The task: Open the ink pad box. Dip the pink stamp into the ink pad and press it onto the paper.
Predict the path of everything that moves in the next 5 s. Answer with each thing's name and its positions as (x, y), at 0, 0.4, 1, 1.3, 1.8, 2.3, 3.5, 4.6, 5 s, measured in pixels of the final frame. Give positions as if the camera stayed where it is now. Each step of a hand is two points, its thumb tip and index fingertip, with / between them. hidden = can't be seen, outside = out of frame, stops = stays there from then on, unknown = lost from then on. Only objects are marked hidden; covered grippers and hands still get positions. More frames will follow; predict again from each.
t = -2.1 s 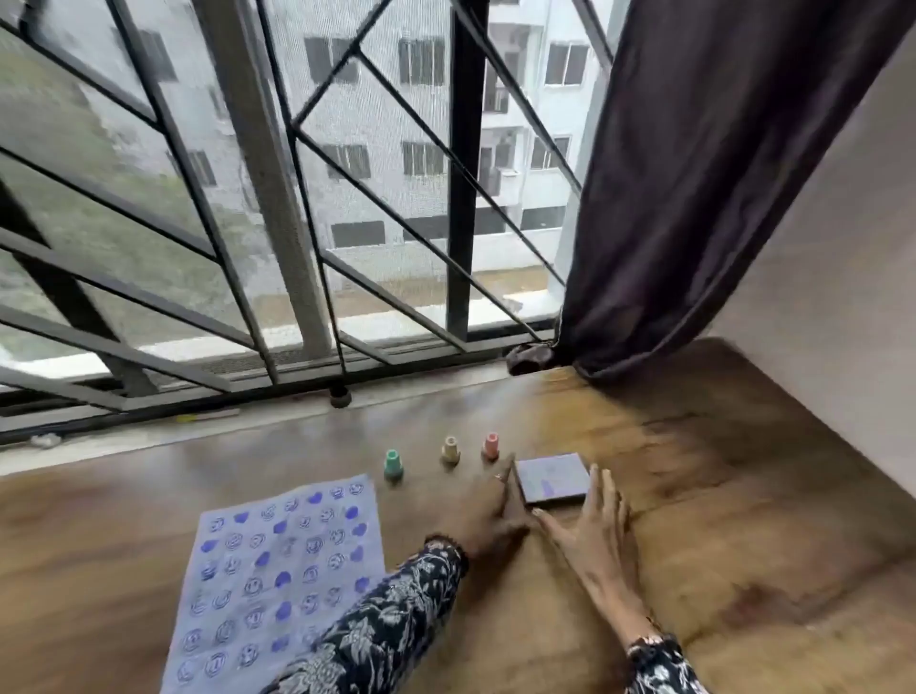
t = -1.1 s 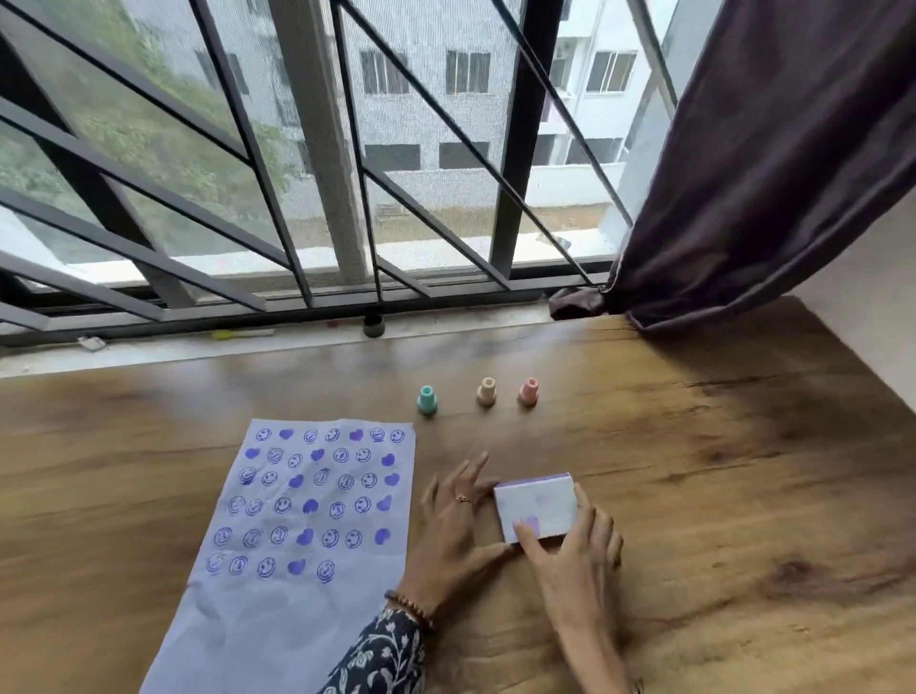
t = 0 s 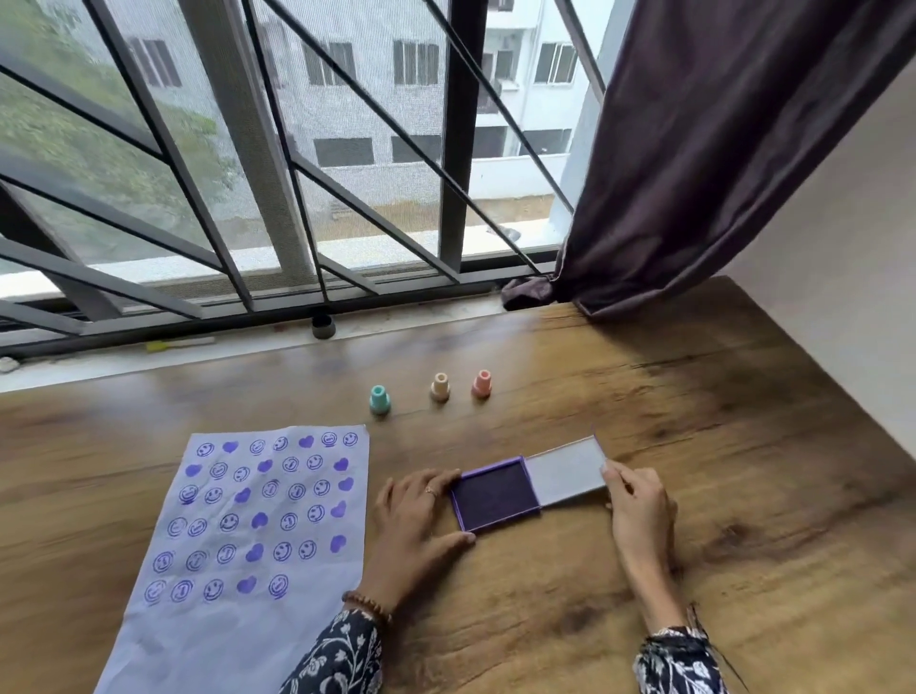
pink stamp: (482, 384) (482, 384) (497, 387) (513, 419) (530, 469) (506, 505) (410, 524) (342, 546) (318, 554)
pink stamp cap: hidden hidden (486, 390) (499, 417) (436, 481) (439, 477) (299, 526) (237, 565) (217, 567)
left hand: (477, 528)/(462, 462) (484, 448)/(476, 424) (494, 399)/(495, 385) (505, 423)/(505, 410) (442, 487)/(445, 478) (441, 479)/(440, 481) (303, 507)/(288, 511) (248, 566)/(246, 557) (237, 571)/(224, 566)
right hand: (609, 470)/(605, 461) (557, 420)/(550, 405) (497, 387)/(493, 370) (514, 416)/(497, 415) (540, 469)/(526, 465) (500, 507)/(495, 503) (399, 528)/(395, 526) (309, 559)/(312, 544) (296, 556)/(307, 547)

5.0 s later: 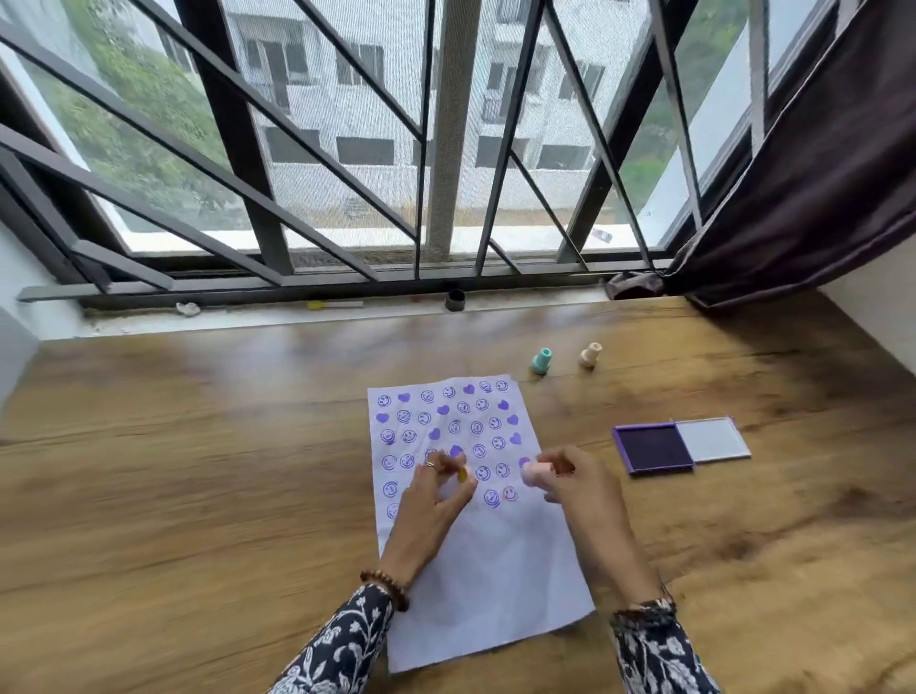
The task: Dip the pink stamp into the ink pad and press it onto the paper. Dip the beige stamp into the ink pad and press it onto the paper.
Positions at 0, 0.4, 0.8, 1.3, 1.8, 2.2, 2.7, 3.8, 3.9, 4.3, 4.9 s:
pink stamp: (537, 472) (542, 472) (588, 453) (633, 406) (641, 348) stops
beige stamp: (590, 355) (590, 355) (590, 355) (590, 355) (591, 356) (620, 370) (684, 405) (720, 389) (681, 408) (654, 443) (572, 483)
pink stamp cap: (462, 474) (516, 477) (578, 455) (635, 409) hidden hidden hidden hidden hidden hidden hidden
beige stamp cap: hidden hidden hidden hidden hidden hidden (677, 404) (624, 434) (624, 435) (628, 430) (480, 464)
left hand: (478, 479)/(470, 473) (516, 482)/(523, 476) (571, 456)/(576, 457) (630, 421)/(623, 403) (604, 360)/(586, 345) (629, 380)/(627, 368) (686, 419)/(691, 400) (628, 441)/(633, 432) (631, 440)/(633, 433) (635, 434)/(637, 435) (497, 459)/(501, 467)
right hand: (525, 470)/(530, 465) (550, 476)/(545, 454) (607, 459)/(609, 441) (651, 404)/(653, 393) (646, 342)/(639, 334) (640, 354)/(634, 333) (687, 405)/(681, 393) (722, 381)/(721, 384) (687, 405)/(686, 411) (648, 444)/(649, 437) (566, 483)/(566, 484)

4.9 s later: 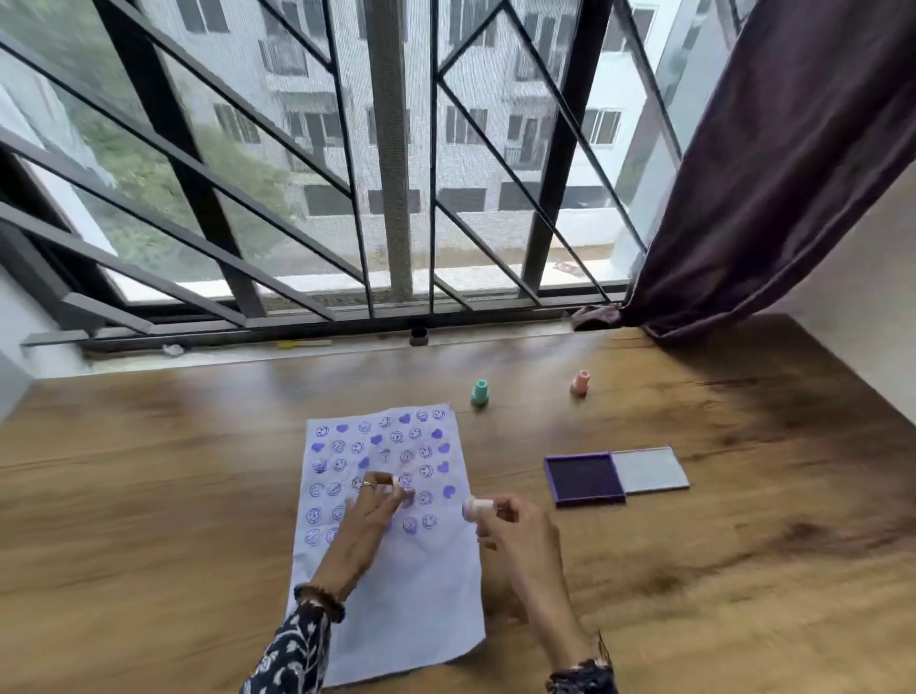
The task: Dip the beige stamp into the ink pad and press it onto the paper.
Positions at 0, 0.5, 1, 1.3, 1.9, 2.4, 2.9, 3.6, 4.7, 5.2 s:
beige stamp: (478, 509) (448, 512) (442, 515) (474, 487) (574, 469) (601, 420) (588, 469) (349, 557) (303, 568) (377, 515)
beige stamp cap: (391, 489) (370, 493) (375, 489) (421, 476) (506, 479) (544, 475) (487, 454) (286, 528) (297, 538) (334, 520)
left hand: (405, 485)/(415, 494) (393, 487)/(393, 490) (394, 484)/(391, 489) (423, 487)/(426, 471) (506, 484)/(508, 476) (554, 479)/(546, 476) (492, 451)/(494, 460) (297, 531)/(303, 530) (303, 533)/(302, 539) (337, 518)/(329, 531)
right hand: (468, 509)/(470, 510) (455, 504)/(463, 504) (448, 509)/(456, 518) (480, 488)/(477, 480) (565, 469)/(573, 469) (599, 423)/(600, 423) (575, 476)/(581, 473) (353, 556)/(354, 544) (312, 561)/(319, 563) (377, 518)/(377, 505)

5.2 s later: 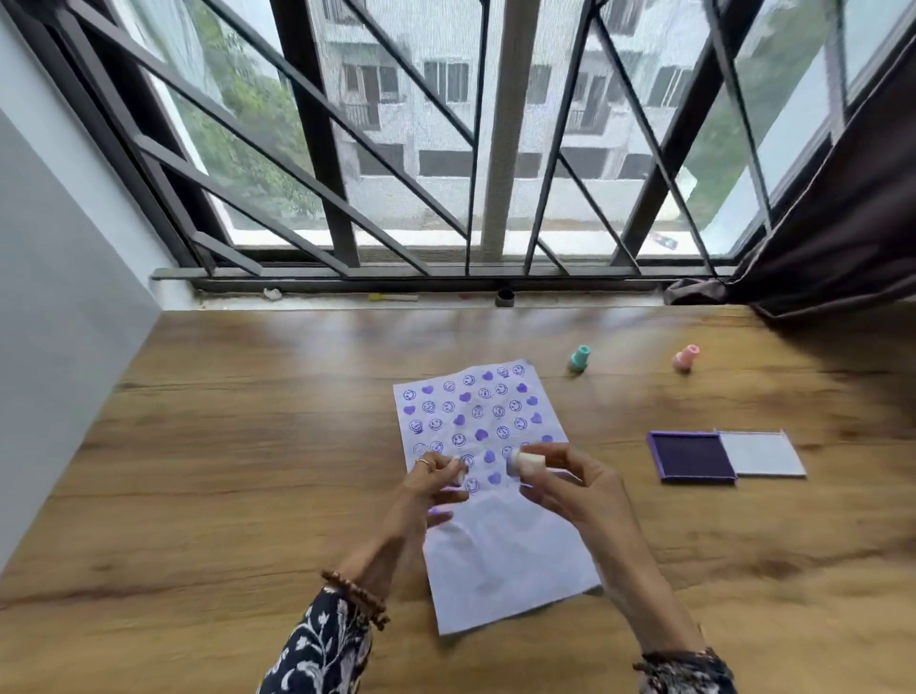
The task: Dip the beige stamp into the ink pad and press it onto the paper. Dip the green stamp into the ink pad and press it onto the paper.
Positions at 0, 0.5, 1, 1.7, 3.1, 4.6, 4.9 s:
beige stamp: (527, 464) (571, 456) (623, 432) (635, 359) stops
green stamp: (578, 359) (578, 359) (578, 359) (577, 362) (737, 452) (664, 464) (487, 503)
beige stamp cap: (461, 465) (560, 456) (621, 428) hidden hidden hidden hidden
green stamp cap: hidden hidden hidden hidden (656, 434) (552, 412) (433, 464)
left hand: (462, 464)/(458, 474) (559, 467)/(556, 465) (623, 438)/(620, 444) (589, 370)/(575, 350) (661, 446)/(667, 424) (559, 423)/(559, 411) (437, 473)/(444, 461)
right hand: (517, 467)/(515, 455) (586, 465)/(585, 441) (640, 434)/(643, 413) (645, 350)/(640, 330) (726, 451)/(732, 447) (657, 465)/(663, 465) (476, 501)/(483, 482)

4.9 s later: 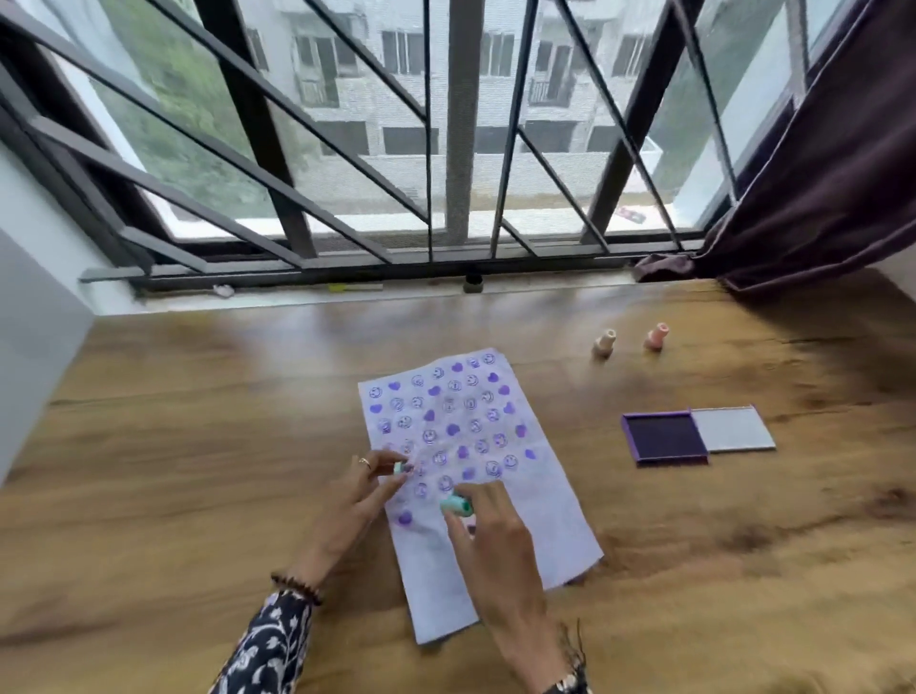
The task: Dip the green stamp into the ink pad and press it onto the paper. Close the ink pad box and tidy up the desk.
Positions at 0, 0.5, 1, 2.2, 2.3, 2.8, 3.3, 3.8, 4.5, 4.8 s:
purple ink pad box with white lid: (666, 436) (666, 436) (666, 436) (666, 436) (666, 436) (666, 436) (666, 436) (666, 436) (681, 440) (687, 435)
green stamp: (457, 505) (425, 517) (418, 510) (559, 424) (573, 416) (591, 361) (548, 349) stops
green stamp cap: (399, 468) (390, 479) (389, 480) (543, 428) (557, 420) (582, 369) hidden hidden hidden hidden
left hand: (405, 476)/(411, 464) (395, 489)/(402, 475) (394, 487)/(400, 475) (547, 439)/(541, 405) (564, 434)/(555, 398) (589, 376)/(581, 362) (547, 356)/(537, 347) (681, 428)/(649, 384) (718, 452)/(689, 402) (718, 451)/(691, 402)
right hand: (446, 503)/(453, 482) (432, 556)/(423, 528) (432, 498)/(430, 502) (568, 430)/(563, 407) (581, 421)/(576, 399) (593, 376)/(588, 359) (559, 349)/(554, 340) (705, 400)/(709, 392) (754, 442)/(774, 426) (776, 423)/(783, 409)

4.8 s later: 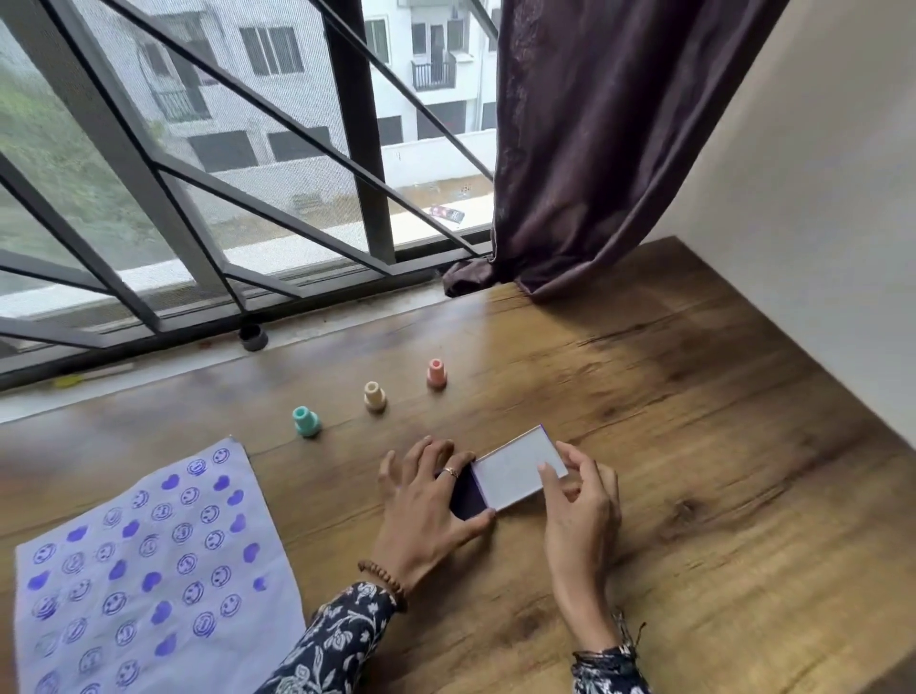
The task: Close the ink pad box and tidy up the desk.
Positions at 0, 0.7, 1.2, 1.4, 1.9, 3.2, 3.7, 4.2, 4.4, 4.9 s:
purple ink pad box with white lid: (469, 492) (424, 513) (441, 503) (441, 501) (439, 501) (441, 495) (442, 489) stops
left hand: (496, 510)/(473, 448) (408, 554)/(382, 473) (410, 549)/(394, 479) (411, 548)/(393, 479) (408, 546)/(391, 479) (407, 539)/(393, 514) (434, 538)/(411, 491) (435, 543)/(413, 492) (435, 543)/(408, 490) (439, 533)/(410, 486)
right hand: (547, 464)/(553, 445) (442, 511)/(448, 494) (406, 529)/(438, 500) (407, 529)/(444, 486) (405, 530)/(455, 488) (473, 492)/(491, 462) (483, 484)/(494, 463) (484, 489)/(477, 468) (488, 489)/(483, 470) (485, 483)/(484, 473)

